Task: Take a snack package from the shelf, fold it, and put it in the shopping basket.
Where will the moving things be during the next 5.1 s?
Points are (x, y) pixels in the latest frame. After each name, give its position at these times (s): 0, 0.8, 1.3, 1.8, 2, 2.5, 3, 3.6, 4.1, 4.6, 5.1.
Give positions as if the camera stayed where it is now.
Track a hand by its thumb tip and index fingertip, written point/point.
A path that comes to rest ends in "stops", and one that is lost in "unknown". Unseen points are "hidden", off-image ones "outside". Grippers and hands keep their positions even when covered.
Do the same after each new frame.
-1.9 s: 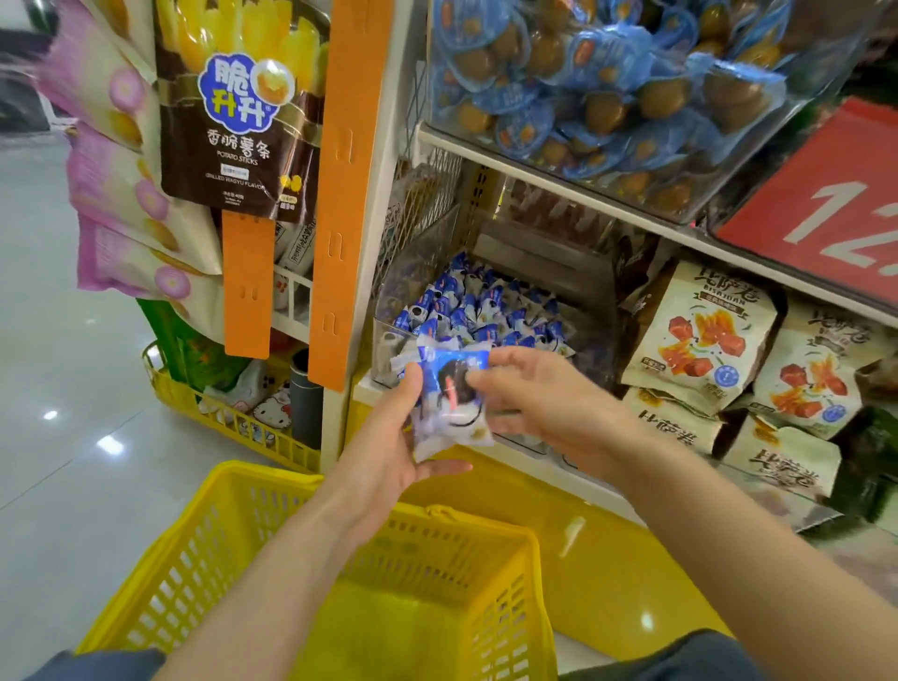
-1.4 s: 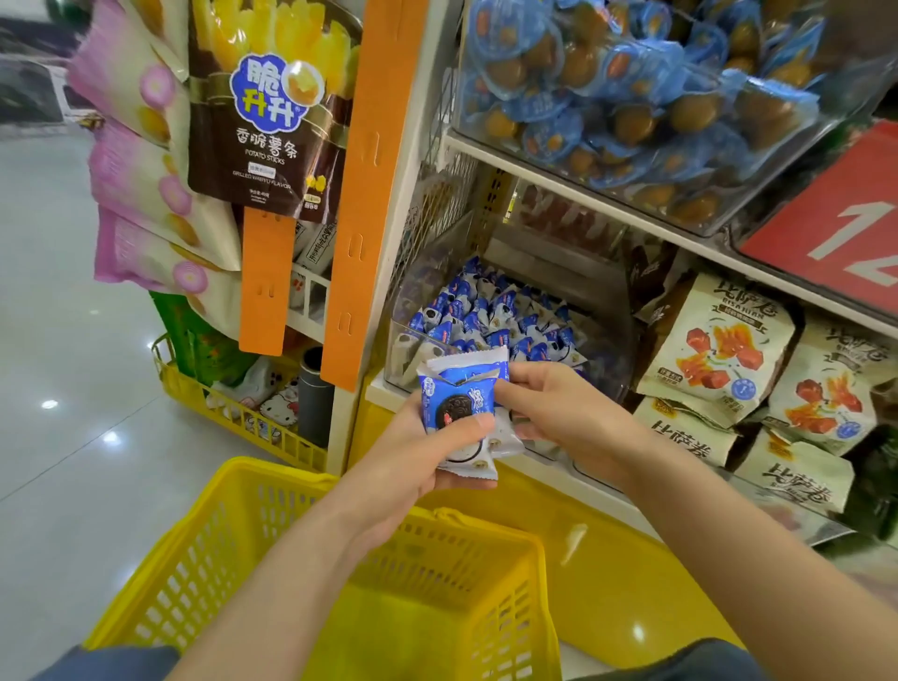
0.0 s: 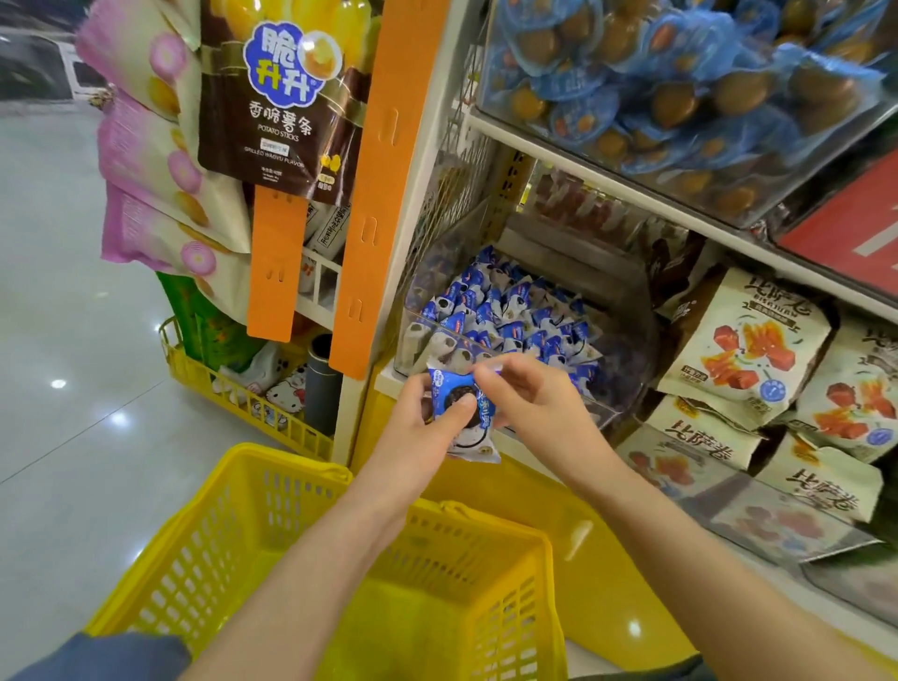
blue and white cookie packet: (462, 414) (455, 465) (471, 455) (480, 431) (462, 447) (483, 471) (464, 420) (478, 444) (472, 447) (469, 457) (463, 433)
left hand: (472, 384)/(465, 366) (452, 401)/(454, 432) (477, 416)/(467, 430) (436, 399)/(459, 403) (437, 404)/(458, 410) (465, 421)/(477, 433) (426, 402)/(460, 440) (464, 434)/(485, 419) (483, 453)/(477, 424) (447, 434)/(466, 429) (442, 432)/(462, 412)
right hand: (475, 366)/(465, 380) (463, 429)/(467, 434) (492, 414)/(491, 424) (492, 429)/(496, 424) (468, 461)/(477, 425) (479, 431)/(475, 431) (494, 418)/(492, 416) (501, 405)/(478, 411) (474, 429)/(481, 420) (469, 436)/(469, 415) (451, 456)/(461, 395)

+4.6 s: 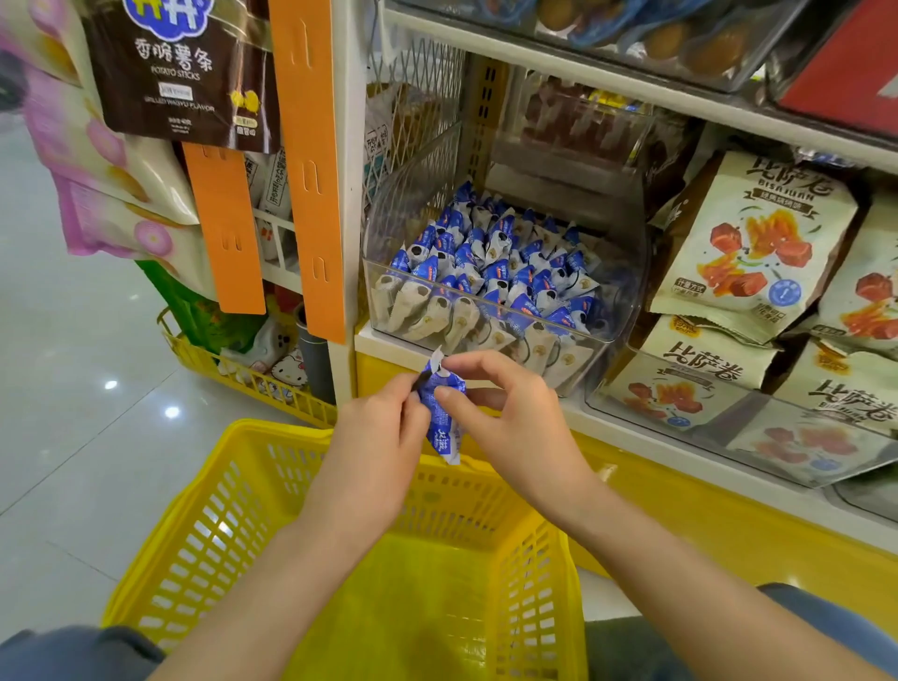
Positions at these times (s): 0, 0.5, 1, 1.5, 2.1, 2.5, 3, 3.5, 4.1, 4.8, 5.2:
blue and white cookie packet: (441, 409) (433, 384) (427, 379) (403, 354) (408, 331) (395, 335) (419, 291) (525, 247) (511, 318) hidden hidden
blue and white cookie packet: hidden hidden hidden hidden (492, 318) (464, 270) (422, 360) (383, 352) (385, 350) (405, 344) (410, 397)
left hand: (415, 386)/(438, 380) (413, 385)/(434, 362) (413, 345)/(448, 355) (405, 345)/(407, 331) (406, 321)/(400, 290) (380, 317)/(393, 317) (435, 347)/(434, 305) (395, 328)/(398, 312) (396, 326)/(391, 313) (416, 323)/(403, 293) (396, 325)/(400, 357)
right hand: (436, 386)/(432, 364) (417, 409)/(423, 343) (433, 378)/(425, 332) (518, 274)/(497, 255) (488, 290)/(500, 302) (475, 224)/(478, 237) (451, 267)/(441, 274) (539, 201)/(534, 215) (487, 295)/(507, 306) (414, 251)/(412, 293) (418, 353)/(415, 346)

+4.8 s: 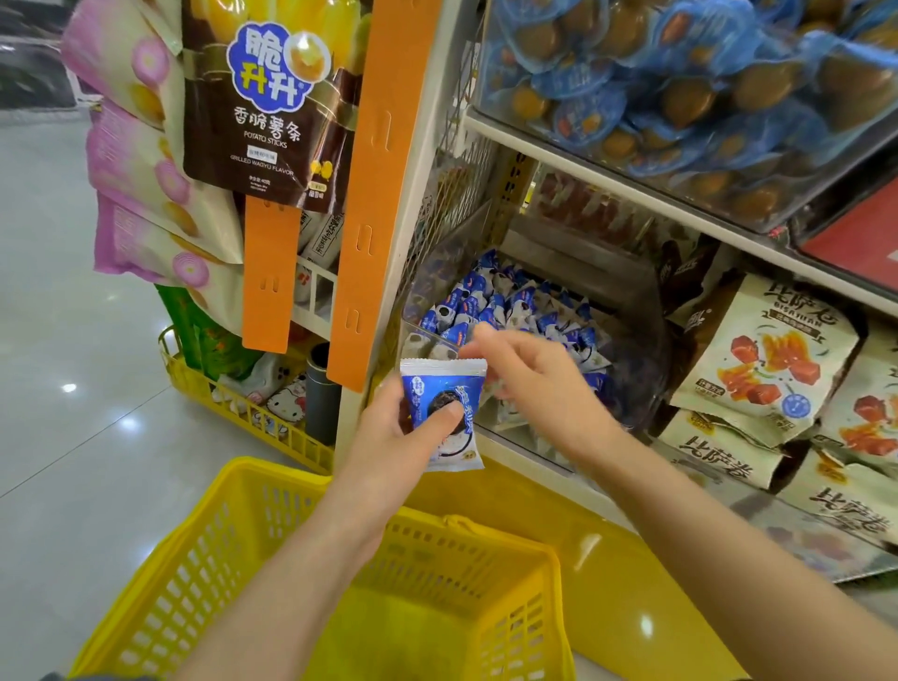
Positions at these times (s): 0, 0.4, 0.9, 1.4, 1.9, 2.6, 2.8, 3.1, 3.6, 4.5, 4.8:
blue and white cookie packet: (443, 413) (446, 468) (473, 469) (481, 491) (473, 409) (465, 465) (476, 473) (471, 466) (493, 450) (464, 434) (496, 462)
left hand: (458, 395)/(445, 361) (439, 394)/(442, 427) (470, 416)/(481, 419) (472, 420)/(487, 438) (439, 402)/(441, 387) (465, 414)/(474, 421) (469, 411)/(480, 424) (455, 405)/(467, 431) (492, 439)/(484, 405) (447, 423)/(458, 396) (478, 452)/(515, 408)
right hand: (469, 329)/(455, 364) (457, 424)/(453, 415) (483, 421)/(484, 406) (487, 434)/(484, 429) (491, 445)/(492, 406) (479, 417)/(473, 417) (481, 421)/(477, 421) (492, 413)/(486, 411) (504, 400)/(503, 410) (478, 423)/(463, 414) (492, 423)/(478, 431)

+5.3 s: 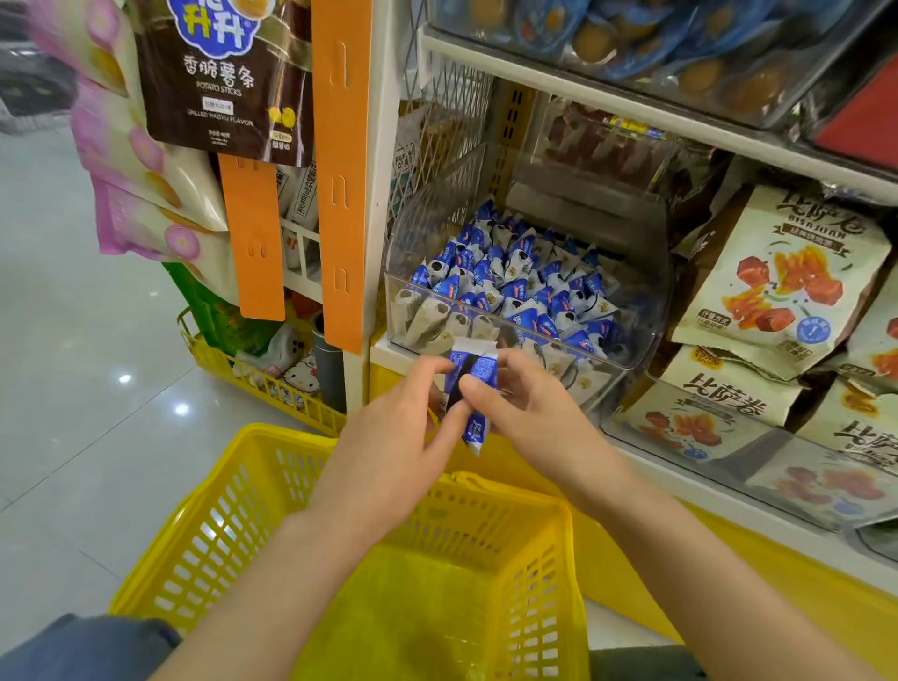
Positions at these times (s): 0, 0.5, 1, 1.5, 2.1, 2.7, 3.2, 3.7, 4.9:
blue and white cookie packet: (471, 392) (457, 399) (464, 394) (454, 374) (417, 363) (402, 340) (386, 342) (478, 346) (498, 318)
blue and white cookie packet: hidden hidden hidden hidden hidden (483, 333) (453, 328) (423, 377) (407, 357)
left hand: (473, 405)/(466, 364) (435, 374)/(444, 376) (441, 394)/(460, 367) (467, 381)/(472, 370) (425, 350)/(424, 338) (404, 326)/(402, 316) (396, 307)/(437, 313) (457, 372)/(469, 333) (425, 341)/(427, 331)
right hand: (459, 373)/(460, 362) (438, 388)/(436, 368) (458, 373)/(454, 358) (465, 362)/(461, 349) (504, 288)/(493, 278) (472, 307)/(503, 305) (458, 297)/(456, 291) (452, 322)/(444, 332) (481, 311)/(482, 296)

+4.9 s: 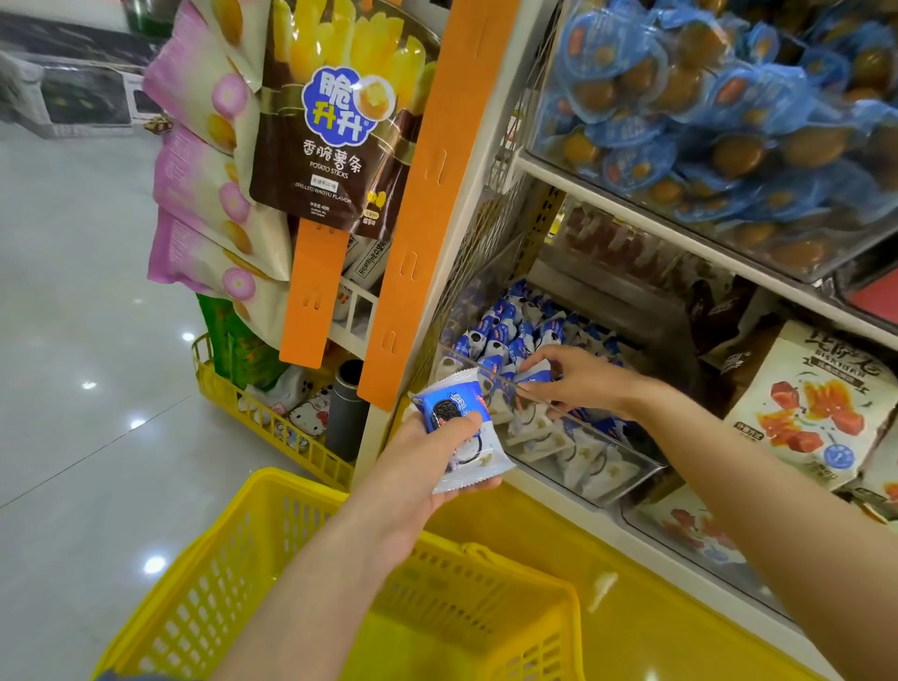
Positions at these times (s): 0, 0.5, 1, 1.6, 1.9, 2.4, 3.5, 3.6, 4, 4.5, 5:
blue and white cookie packet: (462, 431) (464, 437) (490, 465) (501, 507) (514, 485) (511, 459) (503, 514) (504, 515) (509, 508) (484, 478) (497, 444)
left hand: (484, 420)/(480, 407) (486, 425)/(484, 415) (505, 452)/(502, 432) (500, 452)/(512, 488) (521, 458)/(513, 454) (498, 437)/(498, 425) (488, 445)/(501, 470) (491, 445)/(500, 464) (527, 469)/(516, 467) (480, 437)/(495, 428) (485, 438)/(493, 423)
right hand: (519, 388)/(517, 372) (513, 392)/(511, 383) (503, 425)/(498, 428) (515, 462)/(512, 473) (542, 437)/(535, 442) (552, 438)/(536, 475) (503, 467)/(505, 471) (508, 464)/(508, 469) (517, 445)/(518, 462) (507, 460)/(510, 436) (522, 450)/(516, 431)

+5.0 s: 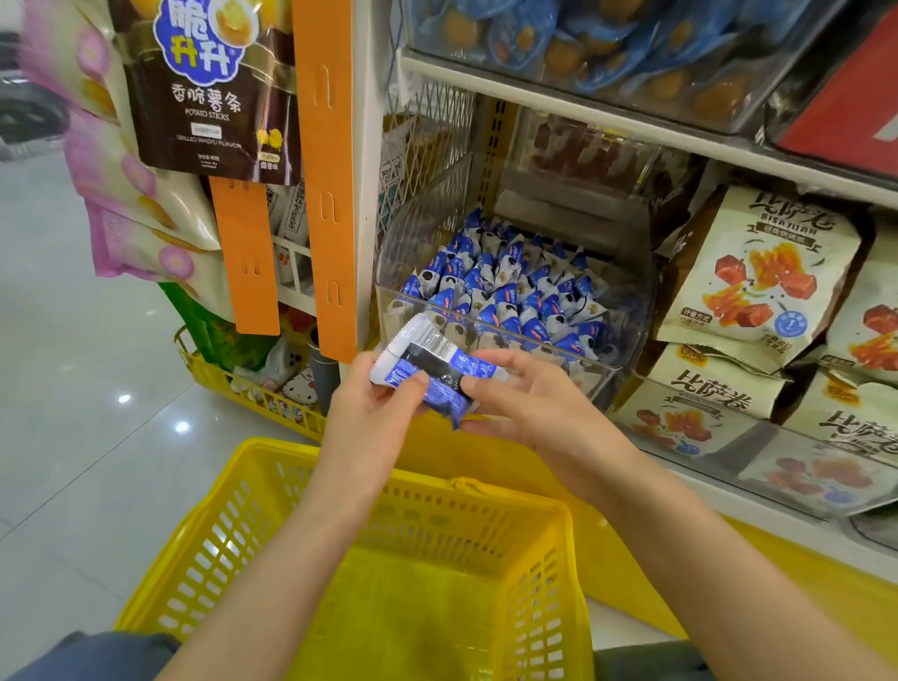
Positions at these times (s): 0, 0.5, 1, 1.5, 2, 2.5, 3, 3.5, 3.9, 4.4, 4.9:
blue and white cookie packet: (434, 372) (454, 402) (454, 389) (448, 406) (448, 421) (442, 394) (432, 381) (420, 364) (416, 378) (414, 413) (380, 374)
left hand: (421, 369)/(424, 352) (471, 408)/(457, 362) (466, 404)/(448, 368) (472, 401)/(452, 388) (438, 387)/(432, 405) (419, 374)/(417, 366) (411, 389)/(420, 351) (404, 354)/(424, 335) (414, 364)/(429, 344) (410, 352)/(426, 373) (384, 356)/(390, 349)
right hand: (456, 373)/(456, 357) (464, 374)/(464, 373) (468, 362)/(471, 366) (453, 378)/(457, 382) (443, 382)/(452, 377) (433, 390)/(436, 356) (417, 395)/(420, 349) (413, 384)/(414, 330) (436, 344)/(422, 339) (419, 354)/(410, 364) (464, 284)/(449, 289)

